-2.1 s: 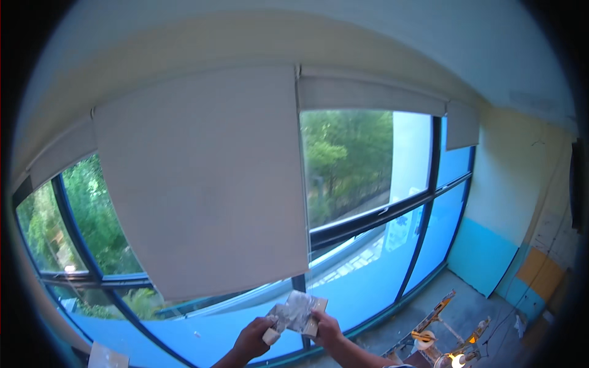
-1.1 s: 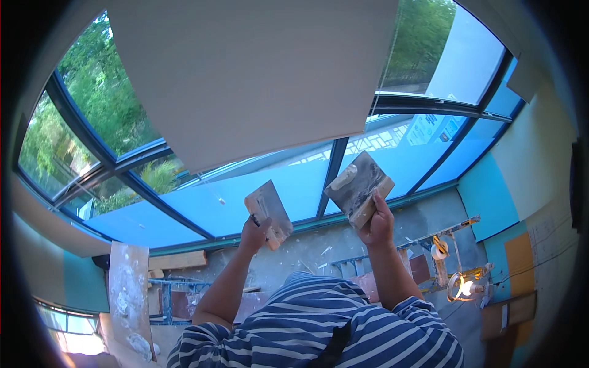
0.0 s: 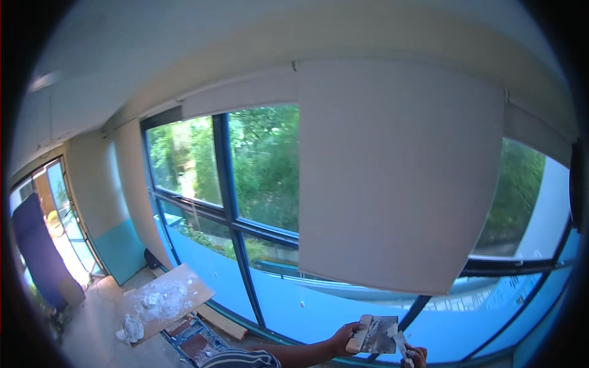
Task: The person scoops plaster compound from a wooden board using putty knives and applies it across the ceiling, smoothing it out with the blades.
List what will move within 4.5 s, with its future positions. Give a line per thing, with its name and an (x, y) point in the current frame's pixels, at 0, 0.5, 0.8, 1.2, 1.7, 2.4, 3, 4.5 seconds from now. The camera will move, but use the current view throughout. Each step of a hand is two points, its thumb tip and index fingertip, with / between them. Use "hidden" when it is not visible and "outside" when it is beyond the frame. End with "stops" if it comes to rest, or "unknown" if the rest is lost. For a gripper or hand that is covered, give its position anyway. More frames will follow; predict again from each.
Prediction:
wide putty knife with wooden handle: (375, 334) (124, 143) hidden hidden hidden outside hidden (167, 126)
wide putty knife with wooden handle: (402, 346) (384, 323) (368, 319) (341, 309) (323, 296) (349, 300) (317, 289) (328, 298)
left hand: (363, 321)/(375, 324) (145, 177)/(134, 164) unknown
right hand: (406, 359)/(408, 352) (394, 335)/(395, 328) (377, 330)/(378, 322) (349, 318)/(351, 309) (332, 307)/(337, 299) (355, 313)/(355, 303) (323, 301)/(324, 295) (342, 310)/(335, 310)

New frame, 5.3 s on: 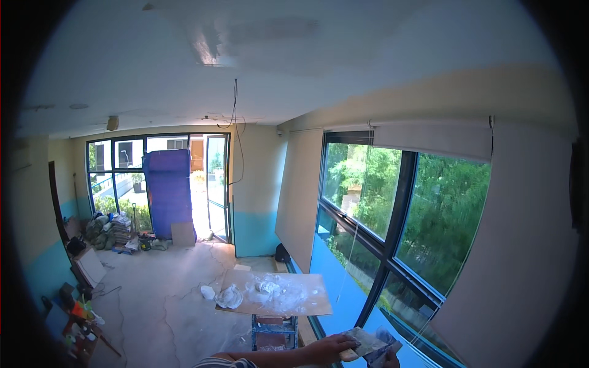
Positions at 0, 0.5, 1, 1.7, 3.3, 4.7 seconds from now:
wide putty knife with wooden handle: (362, 343) (336, 352) (308, 354) (277, 352) (259, 289) (285, 278)
wide putty knife with wooden handle: (384, 349) (392, 354) outside outside (342, 333) (297, 291)
left hand: (347, 356)/(359, 346) (323, 357)/(333, 353) (260, 365)/(259, 363) (270, 361)/(269, 358) (261, 292)/(263, 291) (281, 282)/(283, 276)
right hand: (391, 353)/(383, 347) (405, 359)/(398, 352) outside outside (352, 332)/(345, 332) (305, 288)/(300, 291)

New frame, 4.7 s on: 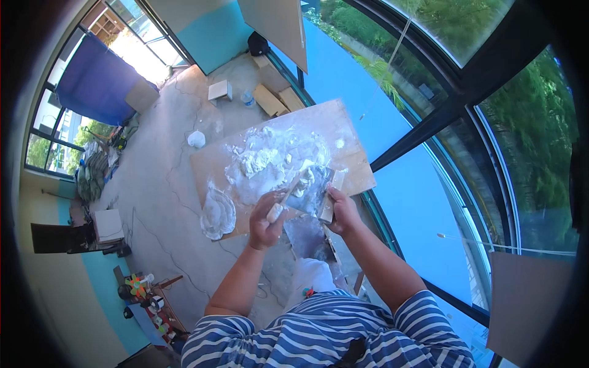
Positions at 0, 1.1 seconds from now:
wide putty knife with wooden handle: (286, 196) (471, 249)
wide putty knife with wooden handle: (316, 192) (466, 308)
left hand: (283, 210)/(281, 195) (457, 257)/(461, 251)
right hand: (329, 185)/(320, 187) (472, 322)/(472, 308)

